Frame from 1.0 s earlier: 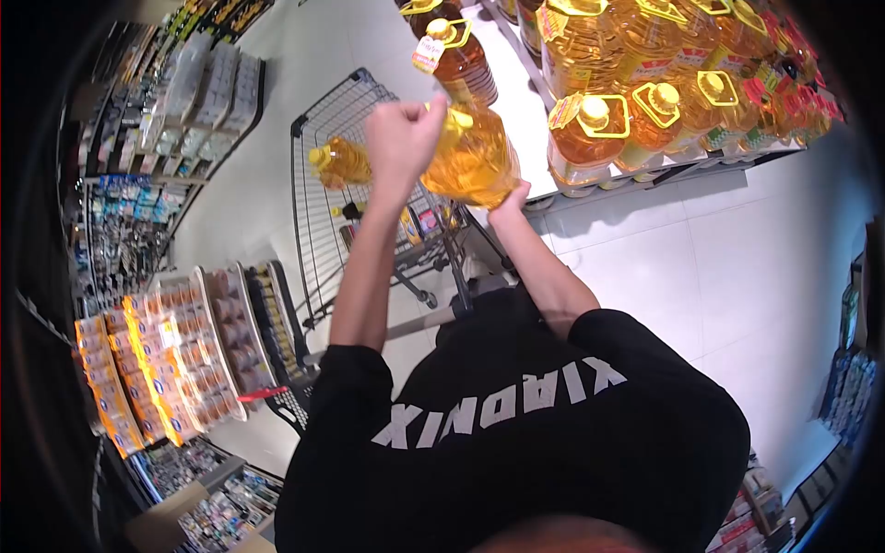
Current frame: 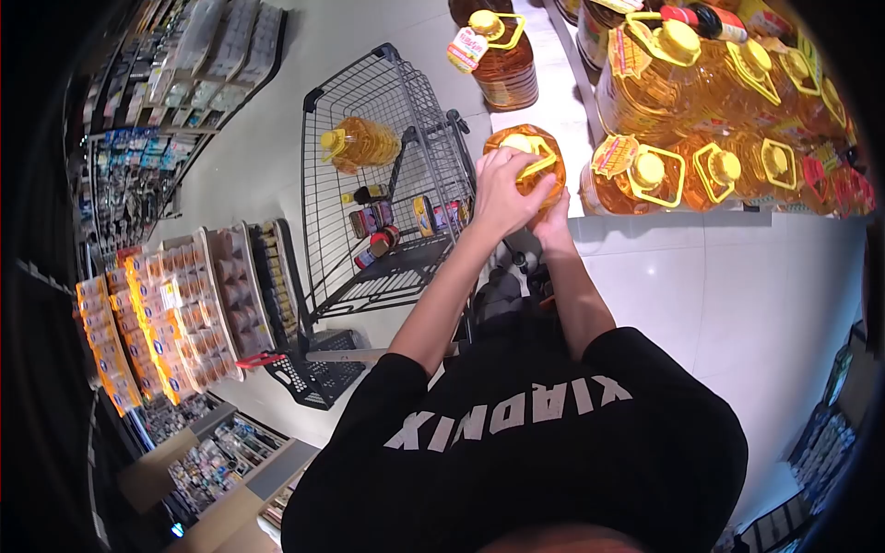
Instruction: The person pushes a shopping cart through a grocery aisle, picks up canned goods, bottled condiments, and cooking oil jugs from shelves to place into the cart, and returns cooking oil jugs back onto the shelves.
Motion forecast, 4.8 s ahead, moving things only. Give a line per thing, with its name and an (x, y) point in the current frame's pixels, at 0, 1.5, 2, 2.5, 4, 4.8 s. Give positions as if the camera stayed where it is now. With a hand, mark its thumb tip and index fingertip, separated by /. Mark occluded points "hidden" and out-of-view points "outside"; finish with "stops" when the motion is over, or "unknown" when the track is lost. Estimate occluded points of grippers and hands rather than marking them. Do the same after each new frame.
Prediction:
yellow cooking oil jug: (526, 166) (520, 111) stops
yellow cooking oil jug with tag: (361, 144) (336, 157) (321, 191) (490, 205) (542, 185) (542, 185)
wire shopping cart: (387, 187) (387, 187) (387, 187) (387, 187) (376, 209) (359, 155)
left hand: (551, 184)/(533, 163) (326, 131)/(327, 143) (206, 140)/(227, 171) (455, 234)/(396, 255) (327, 342)/(321, 321) (311, 316)/(309, 314)
right hand: (566, 183)/(536, 166) (419, 216)/(435, 227) (408, 182)/(384, 193) (558, 224)/(534, 193) (453, 318)/(463, 292) (427, 310)/(439, 305)

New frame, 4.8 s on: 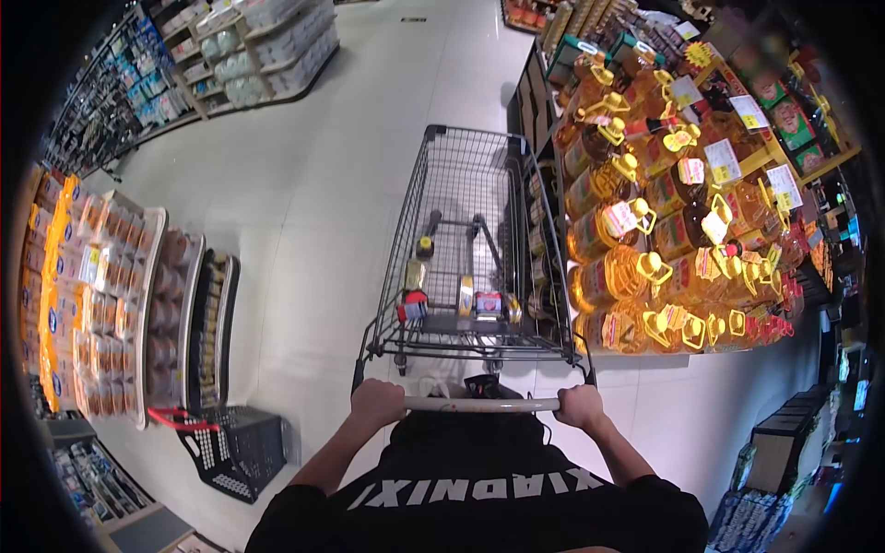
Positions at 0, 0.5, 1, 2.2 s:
wire shopping cart: (470, 249) (476, 189) (485, 127) (492, 45)
left hand: (399, 406)/(391, 402) (412, 305)/(405, 302) (438, 184)/(430, 181) (460, 48)/(455, 47)
right hand: (561, 409)/(567, 405) (566, 321)/(575, 314) (568, 203)/(578, 200) (541, 59)/(548, 53)

